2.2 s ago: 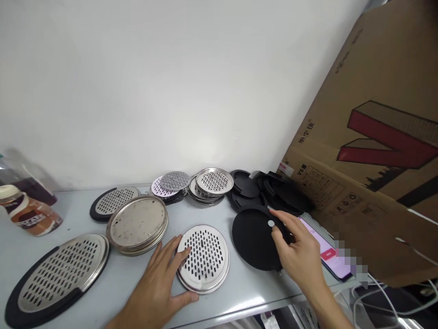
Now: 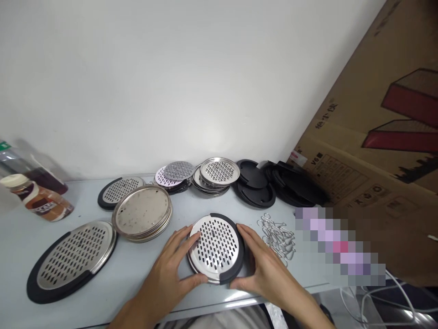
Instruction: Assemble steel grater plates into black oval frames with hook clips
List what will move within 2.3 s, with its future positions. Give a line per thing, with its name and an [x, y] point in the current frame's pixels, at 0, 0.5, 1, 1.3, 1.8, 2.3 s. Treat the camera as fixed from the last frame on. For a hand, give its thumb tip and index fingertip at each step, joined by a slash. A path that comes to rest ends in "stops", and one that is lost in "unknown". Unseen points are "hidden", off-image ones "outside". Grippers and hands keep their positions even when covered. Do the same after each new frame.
black plastic frame: [223, 248] [221, 245] [218, 239] [210, 245] stops
left hand: [201, 270]/[199, 233] [195, 267]/[189, 226] [198, 237]/[196, 210] [190, 242]/[190, 221] [189, 241]/[193, 226] [189, 240]/[194, 228]
right hand: [233, 284]/[236, 225] [223, 283]/[225, 244] [244, 236]/[237, 230] [236, 240]/[232, 234] [237, 242]/[230, 237] [278, 249]/[272, 243]

